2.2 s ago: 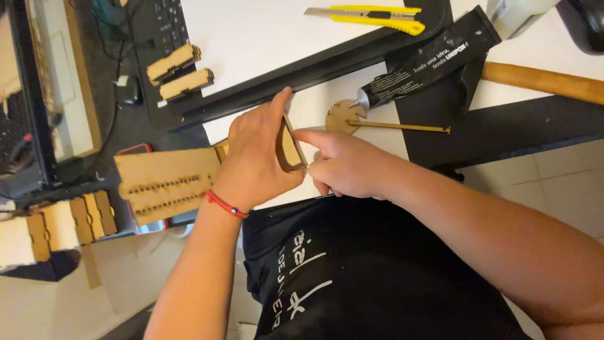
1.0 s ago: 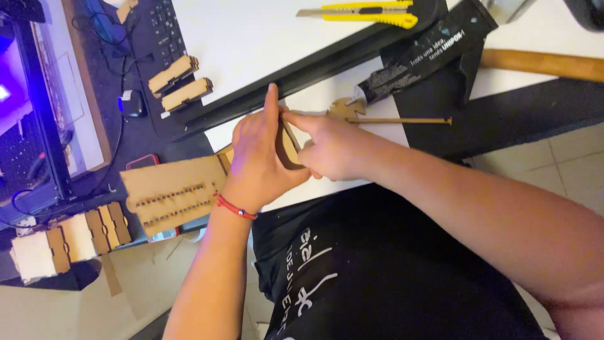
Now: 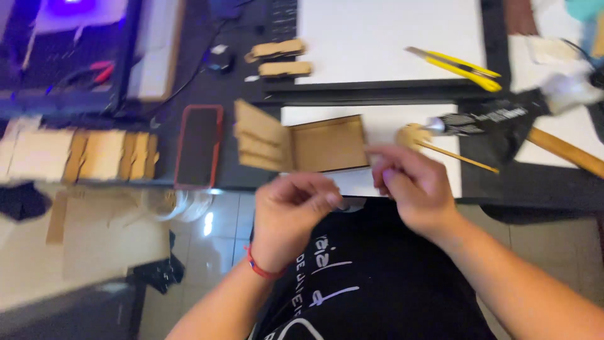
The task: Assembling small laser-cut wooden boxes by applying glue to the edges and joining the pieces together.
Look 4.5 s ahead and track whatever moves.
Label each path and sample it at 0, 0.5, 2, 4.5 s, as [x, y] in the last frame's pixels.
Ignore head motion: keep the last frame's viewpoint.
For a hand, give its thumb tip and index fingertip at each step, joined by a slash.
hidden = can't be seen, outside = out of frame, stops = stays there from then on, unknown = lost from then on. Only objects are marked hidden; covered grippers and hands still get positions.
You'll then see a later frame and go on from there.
left hand: [343, 193]/[334, 177] [205, 260]/[209, 253] [164, 308]/[192, 269] [190, 323]/[194, 282]
right hand: [387, 176]/[362, 155] [212, 275]/[202, 255] [178, 314]/[190, 313] [107, 325]/[80, 320]

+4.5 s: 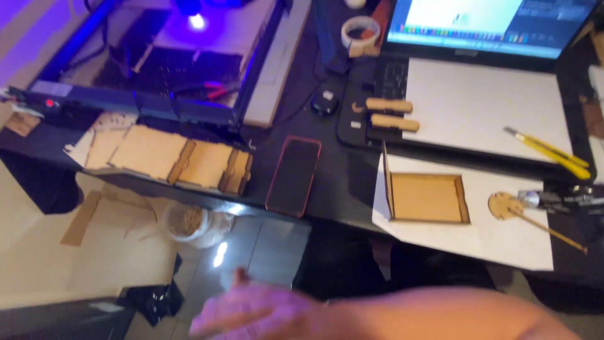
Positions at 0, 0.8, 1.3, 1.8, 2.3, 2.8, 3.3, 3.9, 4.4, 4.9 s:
smartphone in red case: [293, 176] [300, 169] [333, 251] [326, 281] [342, 287] [345, 301] [345, 303] [346, 306] [348, 313] [349, 313]
left hand: outside/[274, 316] [319, 177]/[294, 141] [342, 247]/[297, 197] [315, 317]/[291, 251] outside/[309, 264] outside/[314, 270] outside/[310, 268] outside/[309, 267] outside/[314, 267] outside/[315, 268]
right hand: outside/[212, 335] outside/[357, 318] [392, 318]/[344, 252] outside/[342, 257] outside/[355, 263] outside/[350, 277] outside/[348, 283] [380, 339]/[346, 284] [386, 339]/[344, 290] [386, 330]/[342, 289]

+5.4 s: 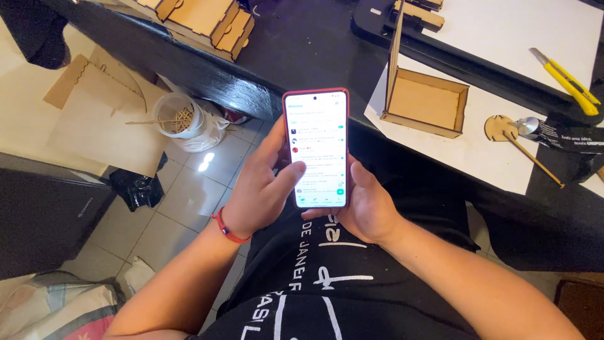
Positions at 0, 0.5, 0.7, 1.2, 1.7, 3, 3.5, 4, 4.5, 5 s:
wooden box with engraved hinged lid: [425, 104] [425, 104] [425, 104] [425, 104] [425, 104] [440, 91] [438, 89] [434, 90] [441, 80] [428, 100]
smartphone in red case: [316, 148] [324, 151] [321, 151] [319, 149] [290, 68] [294, 58] stops
left hand: [309, 157]/[300, 116] [291, 179]/[296, 111] [290, 183]/[295, 113] [335, 176]/[296, 99] [311, 99]/[287, 30] [407, 109]/[418, 58] [422, 115]/[433, 75] [453, 126]/[467, 80] [456, 122]/[466, 77] [414, 142]/[447, 45]
right hand: [362, 158]/[313, 148] [362, 144]/[315, 153] [360, 142]/[312, 153] [348, 147]/[310, 151] [367, 168]/[328, 148] [517, 109]/[506, 88] [531, 101]/[510, 86] [539, 78]/[507, 78] [546, 52]/[500, 73] [464, 109]/[481, 74]

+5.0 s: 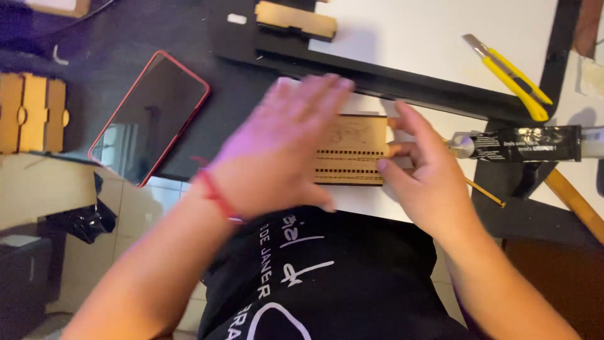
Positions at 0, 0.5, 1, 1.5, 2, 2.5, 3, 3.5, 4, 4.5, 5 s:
wooden box with engraved hinged lid: [338, 149] [329, 148] [331, 149] [329, 147] [327, 148] [329, 151] [324, 141] stops
left hand: [328, 215]/[341, 85] [299, 188]/[289, 86] [296, 200]/[293, 90] [300, 196]/[288, 87] [293, 196]/[289, 90] [300, 191]/[305, 99] [328, 199]/[341, 130] [395, 220]/[417, 186] [382, 204]/[386, 208] [421, 207]/[415, 196] [409, 231]/[404, 227]
right hand: [381, 163]/[398, 105] [324, 198]/[322, 112] [320, 194]/[328, 116] [406, 166]/[427, 115] [394, 189]/[407, 155] [390, 221]/[422, 162] [493, 219]/[491, 203] [516, 213]/[520, 196] [538, 212]/[535, 208] [518, 168]/[520, 140] [570, 72]/[560, 54]

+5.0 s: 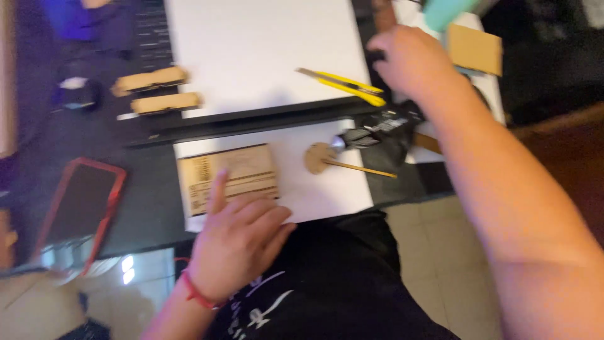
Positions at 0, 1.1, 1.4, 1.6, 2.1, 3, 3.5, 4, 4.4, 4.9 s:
black glue tube: [379, 126] [379, 126] [377, 126] [378, 126] [379, 126] [383, 129] [381, 221] [380, 247] [382, 259] [371, 241]
small black glue cap: [376, 56] [339, 164] [308, 150] [309, 148] [317, 142] [325, 142] [352, 220] [331, 239] hidden hidden
left hand: [291, 222]/[285, 220] [331, 164]/[334, 164] [305, 153]/[306, 152] [302, 152]/[307, 144] [308, 143]/[315, 132] [319, 143]/[328, 137] [337, 236]/[351, 223] [332, 246]/[319, 237] [334, 238]/[313, 248] [340, 258]/[313, 251]
right hand: [384, 65]/[374, 55] [342, 166]/[337, 156] [361, 150]/[349, 129] [354, 152]/[344, 129] [356, 148]/[346, 123] [347, 147]/[343, 127] [374, 229]/[346, 212] [382, 260]/[360, 254] [360, 257]/[339, 263] [352, 265]/[344, 255]

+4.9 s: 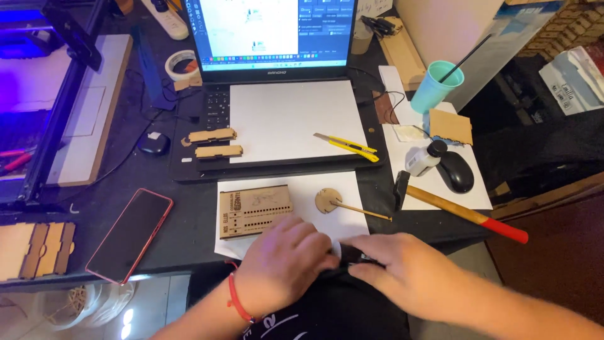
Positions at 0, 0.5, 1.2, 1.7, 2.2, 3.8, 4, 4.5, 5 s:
wooden box with engraved hinged lid: [256, 211] [256, 211] [256, 211] [256, 211] [256, 211] [256, 211] [252, 211] [255, 213] [307, 206]
black glue tube: [368, 258] [348, 239] [385, 278] [354, 217] [337, 210] hidden hidden hidden hidden
left hand: [341, 259]/[321, 255] [298, 234]/[283, 260] [329, 274]/[304, 277] [317, 208]/[306, 228] [288, 184]/[283, 212] [220, 228]/[215, 219] [240, 239]/[223, 193] [243, 246]/[212, 182] [270, 273]/[223, 183]
right hand: [351, 269]/[346, 264] [390, 238]/[377, 187] [345, 276]/[352, 293] [341, 234]/[336, 204] [365, 249]/[350, 228] unknown

